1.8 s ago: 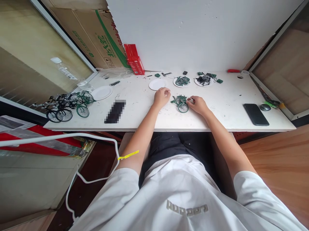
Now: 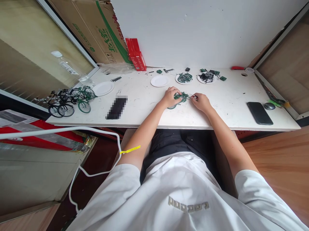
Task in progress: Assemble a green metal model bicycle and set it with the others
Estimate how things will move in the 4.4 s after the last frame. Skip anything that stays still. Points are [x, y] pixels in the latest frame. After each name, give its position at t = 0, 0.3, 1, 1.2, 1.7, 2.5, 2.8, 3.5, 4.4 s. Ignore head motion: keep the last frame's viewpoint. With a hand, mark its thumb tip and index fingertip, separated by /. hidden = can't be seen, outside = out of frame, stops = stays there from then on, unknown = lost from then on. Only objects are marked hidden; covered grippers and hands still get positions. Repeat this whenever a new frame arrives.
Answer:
bunch of green model bicycle parts: [183, 97] [184, 97] [184, 97] [184, 96] [184, 96] [184, 96] [185, 96] [184, 96] [190, 98]
left hand: [181, 99]/[181, 96] [181, 102]/[181, 99] [182, 100]/[182, 101] [182, 99]/[182, 100] [184, 102]/[183, 100] [183, 103]/[183, 101] [183, 103]/[182, 101] [181, 99]/[181, 100] [188, 101]/[188, 101]

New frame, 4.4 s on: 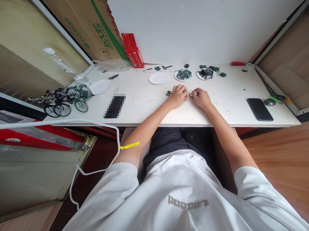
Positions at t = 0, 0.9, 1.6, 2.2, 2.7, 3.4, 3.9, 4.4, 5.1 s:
small black screwdriver: [196, 92] [192, 96] [185, 99] [187, 98] [188, 98] [188, 98] [192, 95] [198, 92] [192, 96]
bunch of green model bicycle parts: [190, 96] [182, 94] [179, 95] [181, 95] [183, 94] stops
left hand: [188, 98]/[187, 99] [177, 102]/[177, 93] [175, 101]/[175, 92] [175, 102]/[174, 90] [174, 100]/[174, 91] [173, 96]/[174, 94] [172, 98]/[173, 95] [172, 97]/[173, 93] [173, 99]/[176, 97]
right hand: [193, 93]/[193, 93] [187, 96]/[188, 92] [183, 101]/[183, 100] [181, 102]/[185, 94] [184, 100]/[187, 95] [184, 100]/[187, 95] [188, 96]/[191, 93] [198, 93]/[197, 93] [189, 97]/[190, 95]

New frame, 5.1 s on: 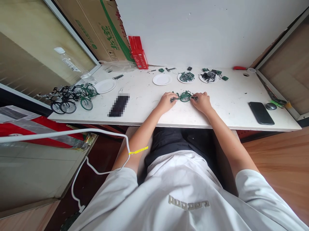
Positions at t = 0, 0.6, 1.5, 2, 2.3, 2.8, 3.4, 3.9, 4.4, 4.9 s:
small black screwdriver: [195, 98] [199, 96] [191, 99] [188, 100] [188, 99] [190, 100] [205, 94] hidden hidden hidden
left hand: [175, 100]/[178, 99] [176, 100]/[178, 99] [176, 100]/[178, 99] [177, 100]/[178, 99] [176, 100]/[178, 99] [176, 100]/[178, 99] [175, 100]/[177, 99] [172, 98]/[174, 99] [171, 97]/[172, 96] [173, 98]/[174, 96]
right hand: [192, 99]/[193, 97] [196, 97]/[196, 98] [186, 101]/[188, 95] [185, 103]/[185, 97] [186, 102]/[187, 98] [191, 100]/[188, 101] [202, 93]/[202, 95] [185, 104]/[184, 99] [185, 105]/[187, 98] [192, 96]/[191, 97]

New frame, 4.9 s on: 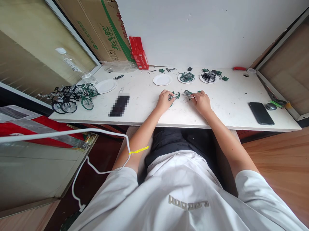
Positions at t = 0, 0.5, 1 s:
model bicycle wheel: [190, 98] [187, 98] [183, 104]
right hand: [192, 97]/[191, 98] [192, 95]/[190, 100] [199, 89]/[196, 91]

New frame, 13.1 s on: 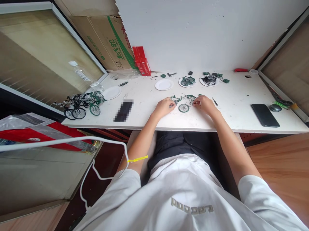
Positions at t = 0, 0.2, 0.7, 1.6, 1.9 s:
left hand: [174, 106]/[175, 107] [174, 105]/[175, 106] [176, 103]/[177, 103] [181, 104]/[182, 103] [182, 104]/[183, 103]
right hand: [195, 104]/[194, 105] [195, 104]/[194, 105] [186, 103]/[187, 104] stops

